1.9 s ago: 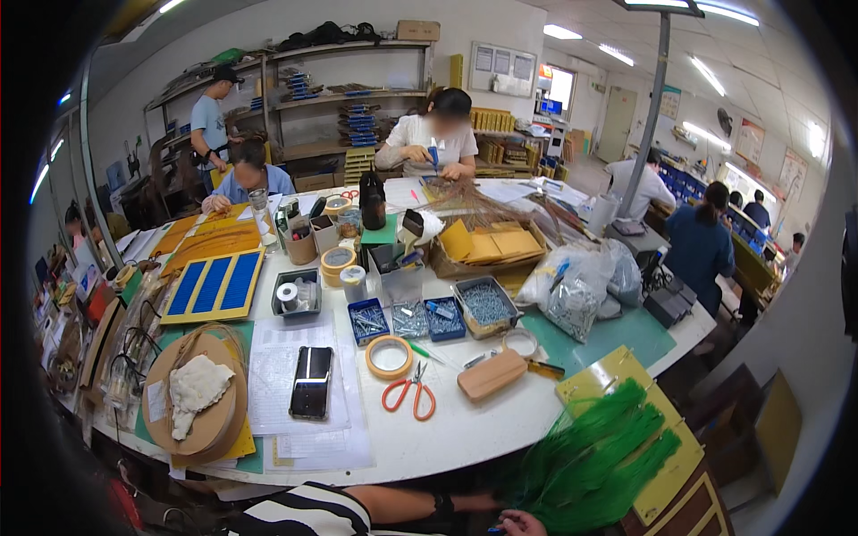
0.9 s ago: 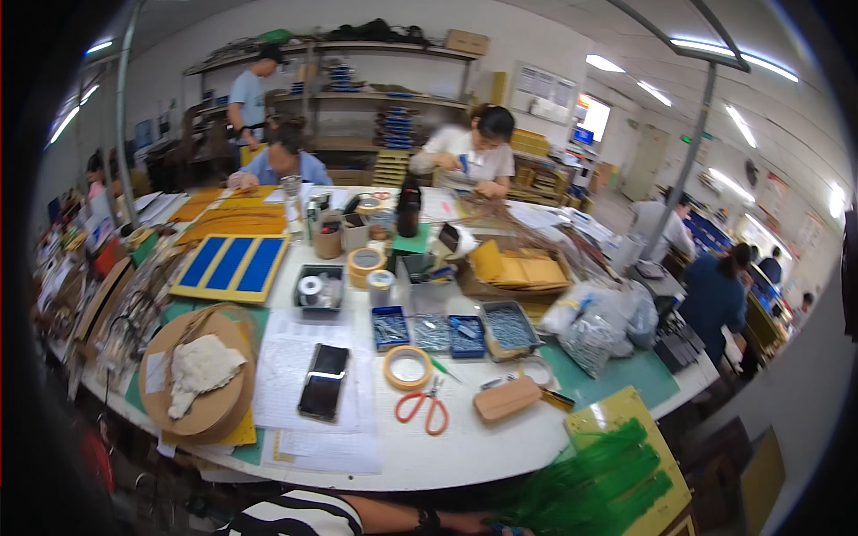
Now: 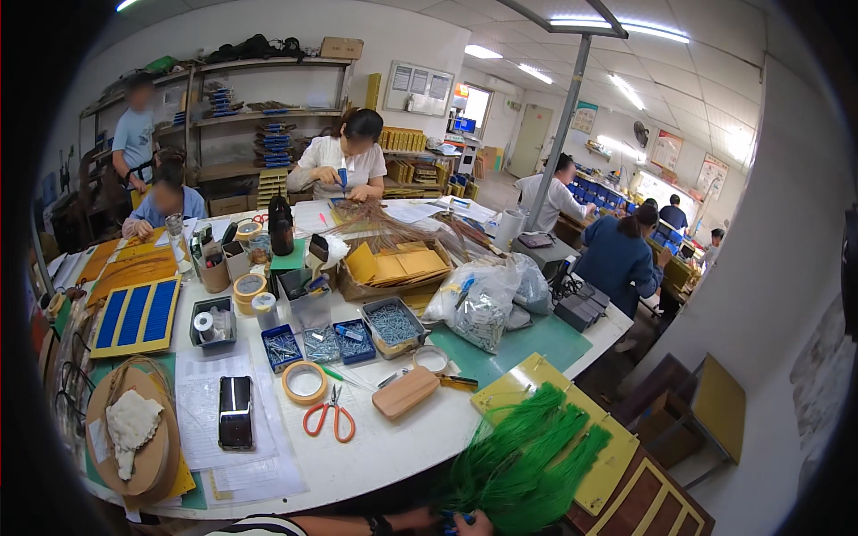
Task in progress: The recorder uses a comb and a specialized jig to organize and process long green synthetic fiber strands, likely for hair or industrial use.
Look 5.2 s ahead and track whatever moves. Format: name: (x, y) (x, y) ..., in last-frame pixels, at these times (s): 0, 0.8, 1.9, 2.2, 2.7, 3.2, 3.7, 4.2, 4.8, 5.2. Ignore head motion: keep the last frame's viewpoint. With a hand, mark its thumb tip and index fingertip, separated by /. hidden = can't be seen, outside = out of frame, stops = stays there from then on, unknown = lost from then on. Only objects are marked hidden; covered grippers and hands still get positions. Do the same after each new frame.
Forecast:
left hand: (442, 517)/(448, 507) (447, 519)/(449, 511) (444, 513)/(443, 505) (455, 529)/(446, 526) (450, 534)/(457, 518) (441, 515)/(438, 498) (442, 512)/(438, 499) (441, 510)/(433, 497) (443, 515)/(438, 501) (448, 528)/(456, 499)
right hand: (458, 513)/(467, 516) (457, 517)/(465, 514) (461, 520)/(460, 514) (476, 520)/(464, 520) (480, 521)/(468, 517) (477, 526)/(467, 525) (448, 530)/(459, 514) (448, 533)/(454, 522) (452, 532)/(455, 528) (458, 530)/(458, 529)

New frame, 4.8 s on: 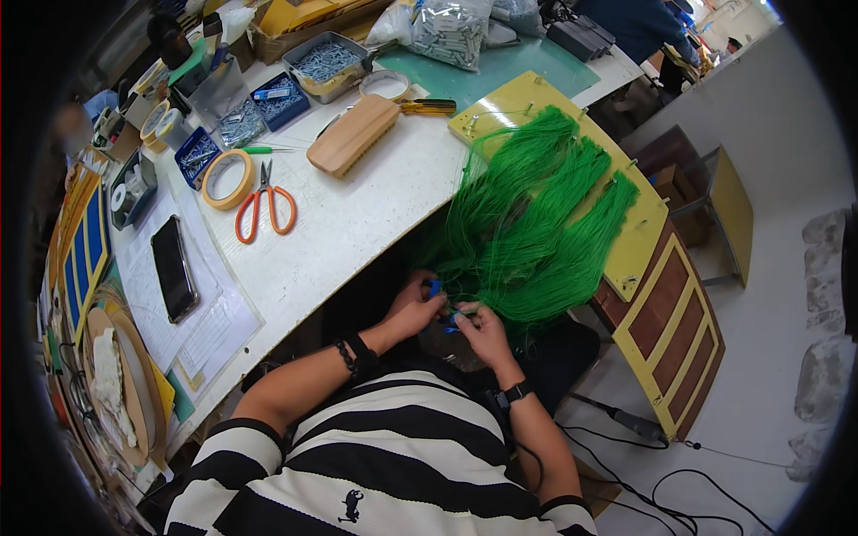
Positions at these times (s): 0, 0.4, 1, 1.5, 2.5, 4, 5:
blue plastic comb: (453, 322) (458, 315) (452, 319) (454, 313) (453, 320) (449, 299) (461, 291)
blue plastic comb: (434, 287) (441, 301) (437, 300) (437, 295) (436, 293) (433, 303) (421, 306)
left hand: (442, 297)/(434, 278) (450, 315)/(453, 273) (445, 307)/(443, 290) (450, 302)/(445, 287) (452, 296)/(447, 288) (445, 317)/(446, 283) (435, 314)/(434, 301)
right hand: (457, 318)/(459, 312) (462, 314)/(463, 312) (457, 313)/(459, 307) (460, 311)/(463, 302) (459, 318)/(467, 299) (450, 307)/(452, 288) (456, 301)/(466, 291)

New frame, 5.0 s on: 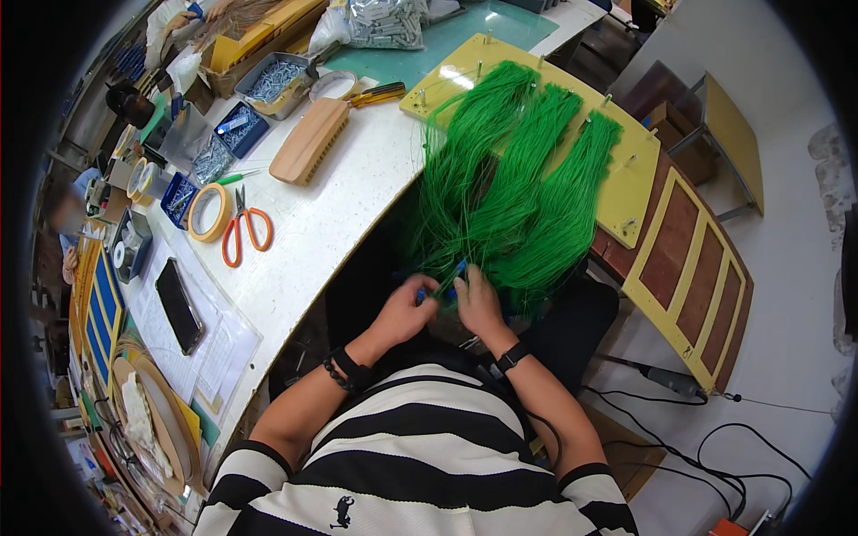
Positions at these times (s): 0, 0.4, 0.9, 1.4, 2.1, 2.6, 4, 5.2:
left hand: (436, 299)/(434, 285) (441, 286)/(435, 293) (440, 281)/(435, 287) (442, 274)/(440, 288) (456, 305)/(447, 304) (424, 324)/(419, 292) unknown

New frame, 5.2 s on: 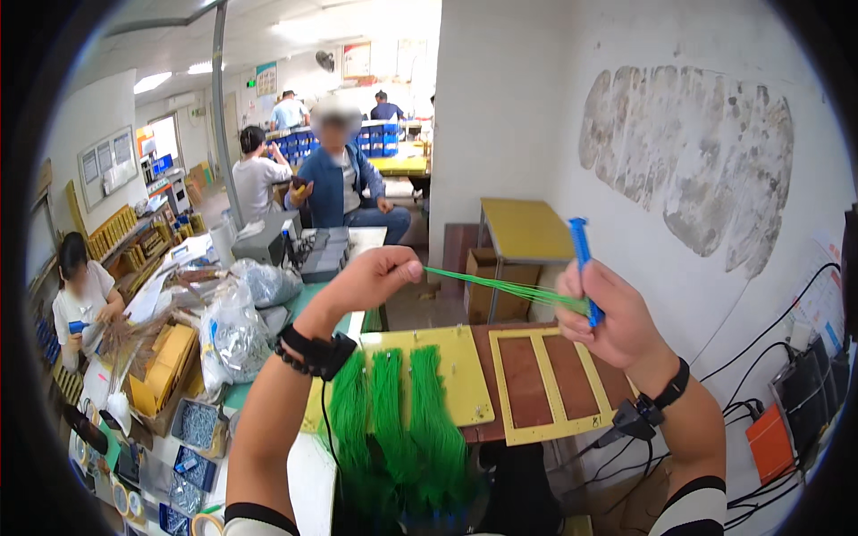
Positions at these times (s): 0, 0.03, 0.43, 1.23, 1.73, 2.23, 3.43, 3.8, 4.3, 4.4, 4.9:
blue plastic comb: (586, 272) (586, 283) (597, 423) (523, 466) outside outside outside outside outside outside (590, 384)
thin bundle of green fiber strands: (503, 285) (494, 292) (454, 374) (443, 417) (480, 451) (458, 497) hidden hidden hidden hidden (522, 428)
left hand: (421, 268)/(413, 280) (411, 272)/(404, 284) (374, 314)/(371, 325) (389, 334)/(385, 333) (421, 444)/(415, 435) outside unknown
right hand: (584, 259)/(575, 292) (588, 273)/(578, 305) (597, 422)/(580, 436) (531, 463)/(492, 485) (541, 534)/(529, 529) outside outside outside outside outside (611, 381)/(571, 398)

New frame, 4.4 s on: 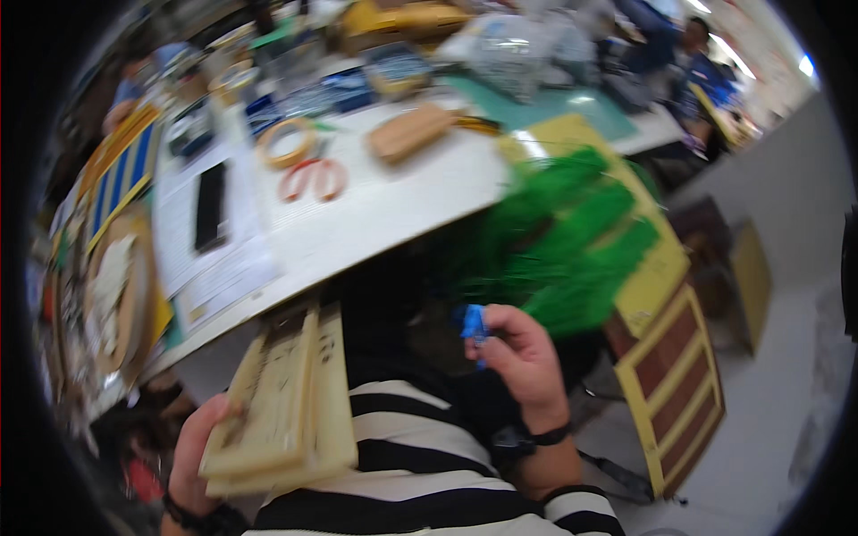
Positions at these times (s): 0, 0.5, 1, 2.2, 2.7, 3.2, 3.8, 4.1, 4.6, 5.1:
blue plastic comb: (475, 331) hidden hidden (835, 279) hidden (755, 287) (721, 295) (717, 296) stops
cream slotted jig: (284, 399) (468, 418) (675, 381) (669, 358) stops
thin bundle of green fiber strands: hidden (795, 279) (807, 286) (793, 200) (773, 220) (705, 223) (707, 221) (701, 223) (690, 221) (680, 228)
left hand: (219, 401)/(241, 412) (370, 436)/(386, 416) (676, 386)/(663, 377) (671, 361)/(665, 347) (674, 184)/(670, 173) (636, 150)/(636, 145) (641, 187)/(644, 183) (632, 174)/(639, 170) (597, 162)/(582, 154) (594, 172)/(574, 157)

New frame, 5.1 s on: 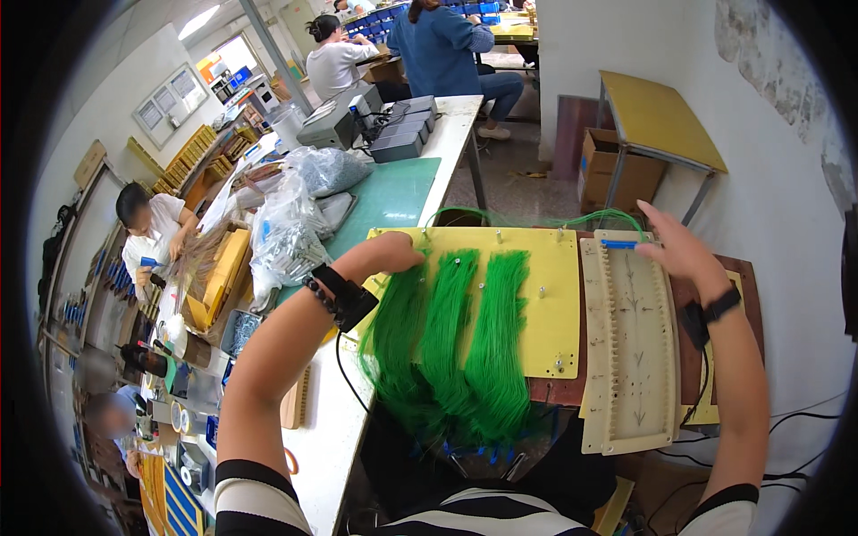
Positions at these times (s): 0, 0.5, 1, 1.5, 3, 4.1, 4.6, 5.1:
blue plastic comb: hidden hidden (394, 462) (417, 431) (466, 445) hidden (690, 431) (653, 351)
bundle of green fiber strands: hidden hidden (381, 396) (379, 390) (355, 385) outside (524, 254) (545, 223)
left hand: (423, 258)/(402, 259) (402, 277)/(391, 268) (366, 378)/(373, 339) (344, 356)/(373, 327) (471, 447)/(434, 373) (291, 5)/(353, 106) (465, 189)/(459, 208) (450, 184)/(445, 206)
right hand: (642, 251)/(639, 213) (617, 444)/(633, 417) (532, 489)/(530, 477) (451, 428)/(439, 415) (484, 450)/(479, 399) unknown

